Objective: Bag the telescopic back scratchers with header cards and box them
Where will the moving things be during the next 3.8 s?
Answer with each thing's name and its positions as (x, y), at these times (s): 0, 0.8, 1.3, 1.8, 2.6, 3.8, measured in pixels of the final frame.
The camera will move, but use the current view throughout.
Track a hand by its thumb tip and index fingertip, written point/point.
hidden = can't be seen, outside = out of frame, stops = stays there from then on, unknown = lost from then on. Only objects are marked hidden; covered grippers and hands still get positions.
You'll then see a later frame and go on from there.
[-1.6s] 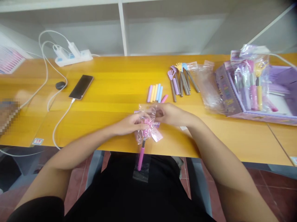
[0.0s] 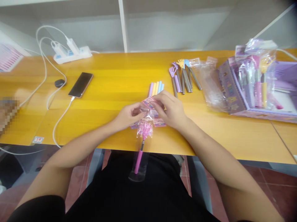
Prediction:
pink header card: (148, 102) (146, 105) (148, 109) (148, 108) (149, 111) (149, 114)
left hand: (148, 114)/(150, 111) (148, 115)/(151, 109) (149, 115)/(153, 107) (147, 114)/(148, 98) (145, 116)/(150, 107) (148, 119)/(145, 111)
right hand: (153, 103)/(150, 103) (151, 106)/(146, 100) (151, 110)/(145, 106) (162, 96)/(150, 104) (156, 97)/(158, 111) (155, 98)/(151, 104)

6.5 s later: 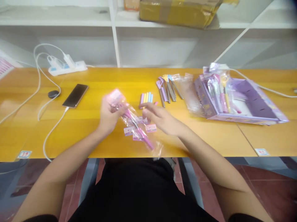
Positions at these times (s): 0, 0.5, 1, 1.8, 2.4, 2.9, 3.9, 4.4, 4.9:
pink back scratcher in clear bag: (135, 124) (219, 71) (227, 89) (227, 92) stops
pink header card: (114, 97) (209, 39) (221, 67) stops
purple handle grip: (142, 100) (142, 100) (142, 100) (142, 100) (142, 100) (138, 99) (136, 130) (138, 134) (138, 135)
purple telescopic back scratcher: (161, 94) (161, 94) (161, 94) (161, 94) (161, 94) (161, 92) (184, 127) (173, 132) (174, 133)
left hand: (128, 107)/(115, 98) (127, 105)/(125, 101) (131, 108)/(131, 108) (132, 115)/(136, 116) (138, 117)/(144, 106) (138, 105)/(137, 100) (129, 131)/(133, 129) (131, 135)/(135, 132) (131, 136)/(135, 133)
right hand: (141, 112)/(139, 111) (218, 92)/(218, 87) (228, 92)/(231, 89) (167, 90)/(170, 88) (160, 97)/(163, 94) (160, 97)/(163, 96) (179, 120)/(171, 125) (176, 126)/(167, 131) (176, 128)/(168, 132)

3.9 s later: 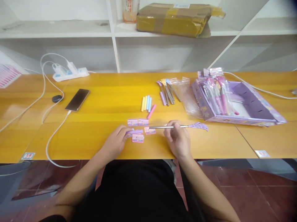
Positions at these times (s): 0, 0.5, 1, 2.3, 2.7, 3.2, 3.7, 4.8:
purple handle grip: (135, 132) (136, 135) (136, 136) (135, 135) (136, 136) (134, 136) (134, 137) (135, 139)
purple telescopic back scratcher: (176, 127) (167, 132) (167, 132) (163, 129) (165, 130) (161, 132) (158, 134) (149, 136)
left hand: (128, 133)/(132, 131) (130, 136)/(133, 134) (130, 138)/(134, 134) (128, 137)/(133, 134) (129, 138)/(135, 134) (129, 139)/(134, 135) (129, 140)/(134, 136) (131, 141)/(136, 137)
right hand: (175, 122)/(168, 127) (172, 127)/(164, 132) (172, 129)/(165, 133) (172, 126)/(162, 125) (193, 121)/(178, 128) (190, 125)/(174, 132) (185, 127)/(170, 137) (170, 130)/(160, 142)

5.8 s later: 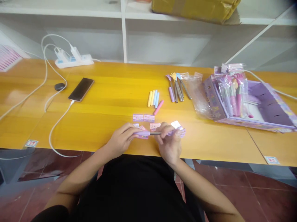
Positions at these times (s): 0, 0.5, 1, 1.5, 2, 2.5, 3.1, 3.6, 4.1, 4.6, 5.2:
purple handle grip: (142, 133) (138, 128) (141, 134) (138, 131) (104, 123) (91, 128) (89, 128) (127, 134) (134, 133) (135, 135) (80, 123)
purple telescopic back scratcher: (160, 133) (155, 128) (152, 133) (149, 133) (163, 125) (163, 130) (162, 130) (153, 133) (145, 134) (144, 137) (155, 129)
left hand: (137, 135)/(143, 132) (134, 129)/(139, 127) (136, 136)/(143, 131) (136, 133)/(141, 130) (103, 125)/(108, 122) (88, 127)/(93, 127) (88, 127)/(88, 130) (117, 131)/(119, 135) (126, 131)/(127, 134) (126, 132)/(129, 136) (71, 120)/(72, 127)
right hand: (179, 130)/(162, 136) (168, 129)/(165, 123) (165, 135)/(157, 130) (164, 136)/(157, 134) (224, 126)/(220, 129) (238, 132)/(241, 136) (235, 136)/(232, 132) (182, 135)/(175, 132) (156, 135)/(154, 136) (158, 139)/(149, 135) (229, 132)/(219, 131)

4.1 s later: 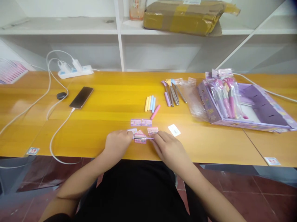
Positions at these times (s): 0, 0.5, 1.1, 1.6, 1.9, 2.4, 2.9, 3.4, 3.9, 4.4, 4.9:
purple handle grip: (133, 138) (133, 140) (80, 130) (85, 132) (106, 132) (134, 140) (131, 139) (72, 129) (81, 129) (138, 127) (136, 126)
purple telescopic back scratcher: (142, 138) (142, 141) (152, 134) (155, 135) (154, 134) (143, 140) (141, 141) (144, 134) (146, 133) (147, 128) (149, 123)
left hand: (125, 136)/(126, 139) (124, 137)/(127, 141) (72, 127)/(72, 134) (79, 129)/(79, 135) (100, 131)/(100, 135) (126, 138)/(128, 141) (126, 137)/(127, 140) (67, 127)/(63, 133) (78, 127)/(75, 132) (125, 126)/(126, 128) (130, 133)/(133, 132)
right hand: (153, 140)/(151, 141) (155, 143)/(147, 139) (224, 134)/(215, 133) (221, 137)/(215, 135) (204, 136)/(196, 133) (155, 140)/(151, 139) (152, 143)/(148, 142) (218, 135)/(207, 137) (214, 139)/(204, 137) (173, 130)/(161, 125) (167, 124)/(164, 116)

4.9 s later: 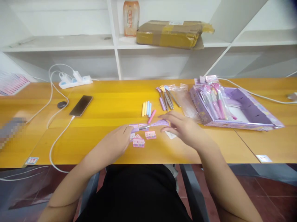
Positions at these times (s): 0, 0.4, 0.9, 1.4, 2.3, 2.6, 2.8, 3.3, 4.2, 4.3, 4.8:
purple handle grip: (134, 130) (129, 128) (129, 125) (137, 131) (157, 146) (155, 145) (155, 146) (153, 145) (141, 140) (141, 137) (135, 133)
purple telescopic back scratcher: (147, 126) (139, 124) (137, 118) (147, 122) (145, 140) (144, 139) (144, 139) (142, 137) (131, 124) (137, 120) (129, 118)
clear plastic bag: (186, 102) (184, 101) (183, 96) (136, 118) (98, 111) (97, 111) (98, 111) (112, 112) (124, 117) (134, 120) (129, 120)
left hand: (129, 137)/(132, 136) (127, 129)/(129, 129) (125, 130)/(133, 130) (146, 141)/(144, 145) (117, 120)/(120, 124) (120, 120)/(122, 125) (122, 121)/(124, 126) (134, 129)/(136, 130) (146, 142)/(151, 145) (149, 147)/(151, 150) (141, 137)/(145, 141)
right hand: (163, 127)/(159, 120) (186, 111)/(196, 109) (191, 111)/(190, 111) (151, 134)/(147, 135) (154, 147)/(151, 143) (152, 147)/(149, 142) (152, 146)/(149, 142) (149, 145)/(148, 141) (144, 153)/(150, 140) (143, 153)/(148, 139) (151, 151)/(144, 144)

